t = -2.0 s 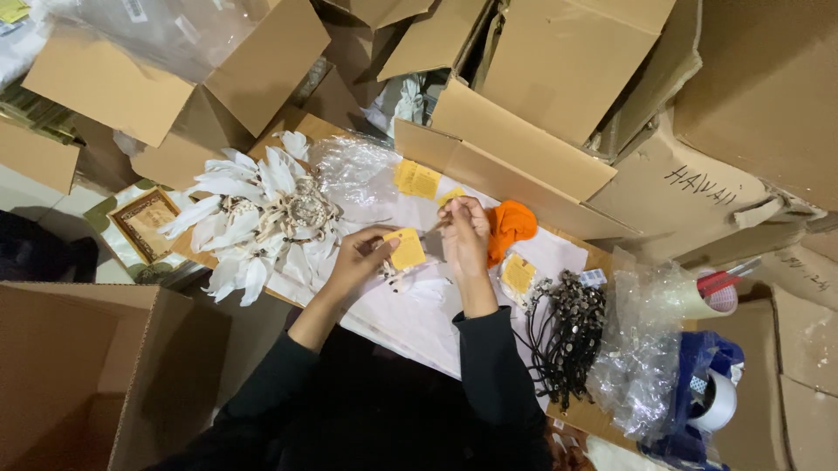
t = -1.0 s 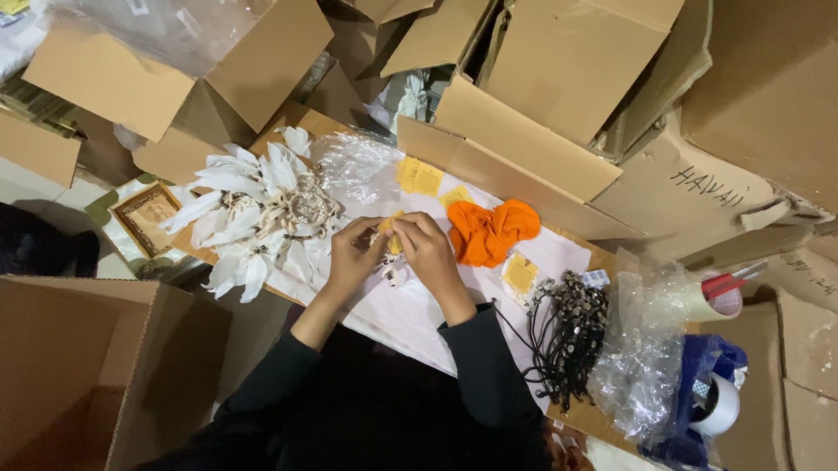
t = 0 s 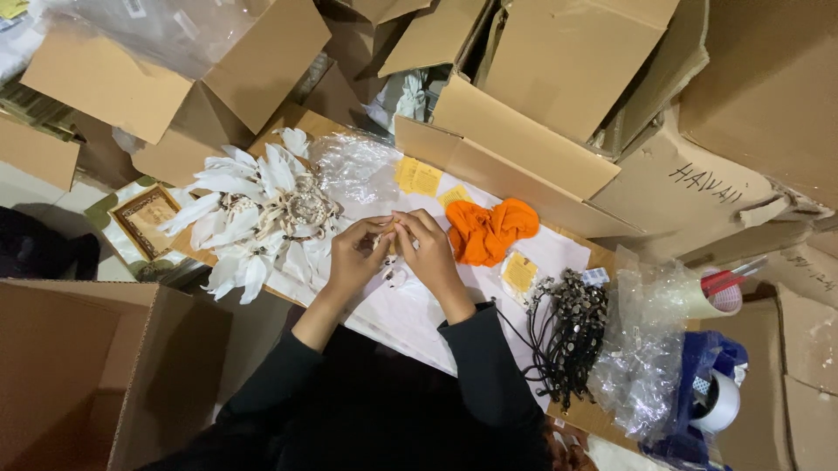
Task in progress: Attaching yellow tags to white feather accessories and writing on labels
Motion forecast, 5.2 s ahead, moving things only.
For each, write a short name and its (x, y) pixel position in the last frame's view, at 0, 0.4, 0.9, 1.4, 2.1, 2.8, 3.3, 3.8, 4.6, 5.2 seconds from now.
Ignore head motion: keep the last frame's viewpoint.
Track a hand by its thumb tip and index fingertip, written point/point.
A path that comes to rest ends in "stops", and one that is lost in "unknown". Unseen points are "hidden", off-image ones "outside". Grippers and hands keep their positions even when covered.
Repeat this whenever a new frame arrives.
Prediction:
yellow paper tag: (393, 235) (392, 236) (390, 238) (390, 242) (395, 244) (400, 246) (439, 237) (408, 258) (403, 251) (389, 244)
small white feather dreamcatcher: (392, 267) (391, 266) (386, 265) (386, 267) (386, 267) (389, 267) (396, 244) (390, 251) stops
left hand: (396, 235)/(391, 230) (395, 241)/(391, 229) (380, 228)/(390, 221) (383, 232)/(384, 226) (372, 224)/(368, 218) (380, 238)/(372, 222) (385, 234)/(374, 216) (390, 233)/(377, 216) (393, 242)/(393, 225) (386, 231)/(380, 225)
right hand: (396, 225)/(391, 213) (399, 224)/(393, 215) (396, 226)/(392, 220) (392, 228)/(386, 221) (389, 231)/(390, 230) (398, 228)/(395, 221) (440, 218)/(441, 207) (403, 236)/(401, 228) (401, 234)/(398, 226) (393, 232)/(393, 219)

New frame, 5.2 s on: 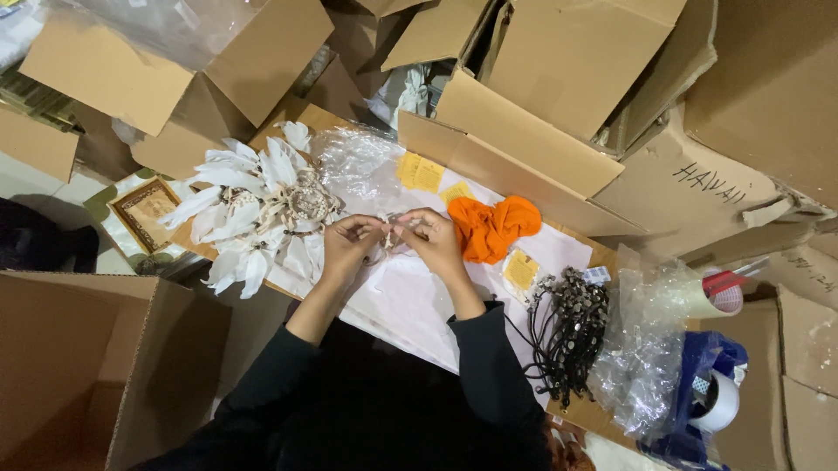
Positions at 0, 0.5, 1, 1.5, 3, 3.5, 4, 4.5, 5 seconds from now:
yellow paper tag: (392, 241) (395, 242) (400, 244) (413, 232) (412, 232) hidden hidden hidden hidden
small white feather dreamcatcher: (389, 246) (392, 250) (398, 252) (407, 249) (410, 254) (418, 261) (418, 266) stops
left hand: (388, 228)/(382, 222) (392, 226)/(387, 216) (394, 229)/(391, 214) (404, 202)/(394, 184) (412, 217)/(401, 181) (414, 223)/(404, 185) (417, 217)/(408, 187) (421, 218)/(416, 191) (426, 212)/(420, 190)
right hand: (396, 229)/(395, 216) (411, 221)/(409, 209) (417, 225)/(413, 214) (432, 219)/(431, 207) (418, 215)/(418, 209) (412, 214)/(411, 203) (410, 225)/(413, 204) (419, 219)/(414, 209) (421, 219)/(419, 213)

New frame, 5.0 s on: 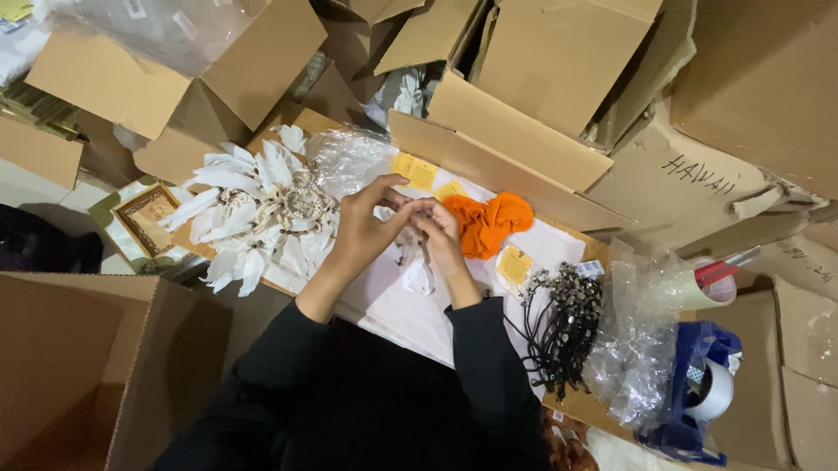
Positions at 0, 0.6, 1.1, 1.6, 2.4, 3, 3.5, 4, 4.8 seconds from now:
yellow paper tag: hidden (414, 226) (415, 226) (406, 208) (402, 189) (415, 196) hidden hidden hidden
small white feather dreamcatcher: (414, 259) (414, 261) (414, 261) (402, 237) (398, 229) (411, 231) (408, 228) (405, 241) (413, 234)
left hand: (416, 205)/(409, 182) (414, 199)/(404, 178) (412, 192)/(400, 174) (407, 180)/(393, 167) (394, 173)/(377, 165) (414, 188)/(403, 172) (414, 190)/(402, 175) (410, 185)/(398, 171) (411, 184)/(397, 175)
right hand: (414, 214)/(412, 208) (390, 228)/(406, 199) (406, 227)/(402, 211) (400, 216)/(423, 213) (398, 215)/(408, 220) (399, 220)/(411, 201) (393, 223)/(400, 210) (389, 225)/(393, 214) (395, 220)/(396, 217)

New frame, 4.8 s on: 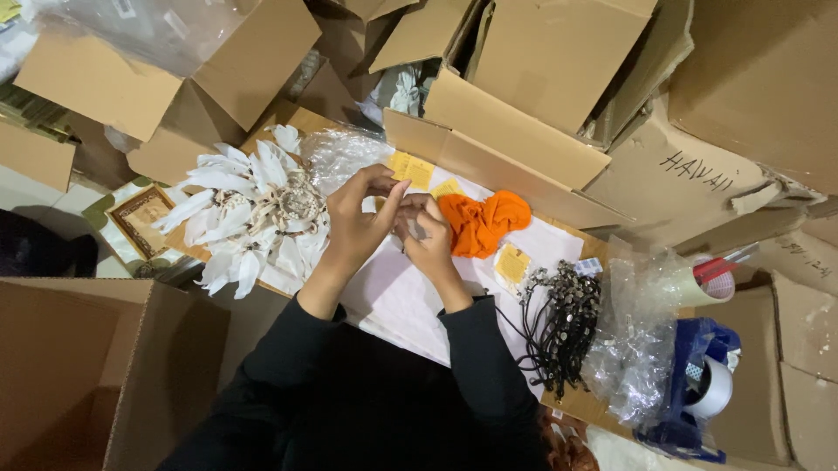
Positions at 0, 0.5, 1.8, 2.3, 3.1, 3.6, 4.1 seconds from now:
small white feather dreamcatcher: (409, 233) (403, 235) (411, 234) (405, 233) (424, 237) (418, 256) (413, 245)
left hand: (405, 183)/(391, 174) (400, 179)/(385, 171) (411, 188)/(396, 186) (401, 178)/(385, 178) (417, 209)/(396, 178) (429, 220)/(435, 217) (428, 222)/(415, 202)
right hand: (390, 219)/(391, 216) (392, 217)/(394, 215) (397, 216)/(403, 223) (393, 215)/(397, 221) (427, 203)/(423, 204) (430, 201)/(431, 206) (436, 194)/(434, 203)

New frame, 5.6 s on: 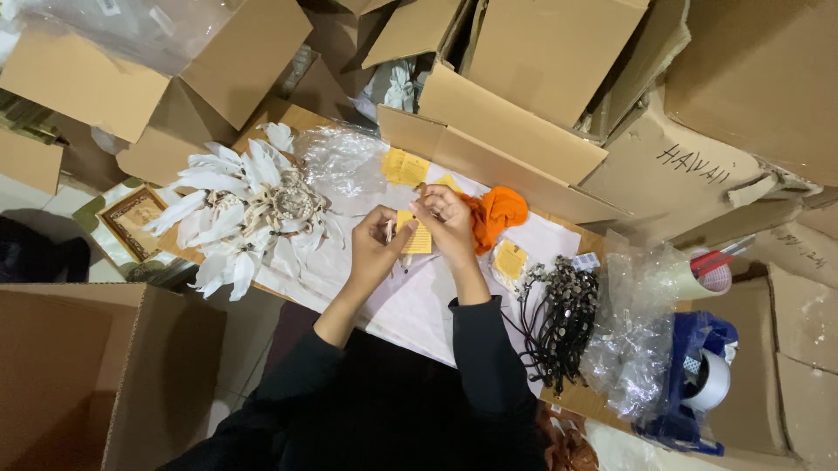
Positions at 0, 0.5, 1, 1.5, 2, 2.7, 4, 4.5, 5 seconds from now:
yellow paper tag: (415, 233) (413, 228) (400, 212) (406, 206) (425, 201) (410, 205) (401, 227) (396, 232) (395, 235)
small white feather dreamcatcher: (401, 246) (402, 249) (398, 235) (401, 230) (412, 230) (403, 231) (391, 241) stops
left hand: (411, 225)/(398, 226) (409, 224)/(404, 203) (397, 209)/(386, 190) (409, 230)/(403, 197) (414, 238)/(415, 248) (409, 232)/(403, 193) (407, 237)/(407, 217) (395, 232)/(397, 209) (398, 222)/(390, 198)
right hand: (413, 205)/(422, 190) (430, 193)/(435, 180) (396, 208)/(406, 228) (409, 202)/(411, 210) (429, 190)/(433, 196) (408, 203)/(415, 202) (403, 221)/(405, 222) (394, 229)/(401, 230) (391, 231)/(395, 224)

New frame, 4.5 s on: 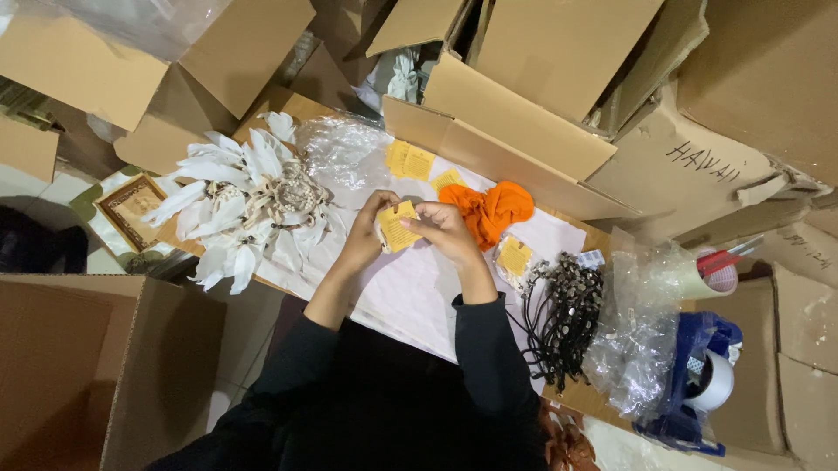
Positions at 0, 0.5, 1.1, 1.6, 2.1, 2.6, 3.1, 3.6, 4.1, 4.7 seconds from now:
yellow paper tag: (399, 226) (399, 230) (409, 226) (425, 211) (433, 200) (422, 195) (420, 199) (402, 208) stops
small white feather dreamcatcher: (390, 237) (393, 238) (402, 240) (403, 218) (406, 204) (405, 207) (401, 207) (387, 212) stops
left hand: (398, 226)/(400, 203) (402, 216)/(394, 192) (393, 236)/(397, 188) (393, 223)/(395, 191) (394, 216)/(391, 187) (383, 208)/(386, 188) (395, 220)/(390, 205) (375, 211)/(374, 200) (377, 196)/(377, 187) (373, 199)/(348, 180)
right hand: (398, 224)/(405, 225) (394, 226)/(399, 219) (405, 225)/(407, 202) (425, 207)/(429, 188) (436, 193)/(439, 176) (427, 191)/(433, 170) (423, 195)/(429, 173) (403, 206)/(410, 185) (401, 203)/(413, 184) (404, 200)/(406, 199)

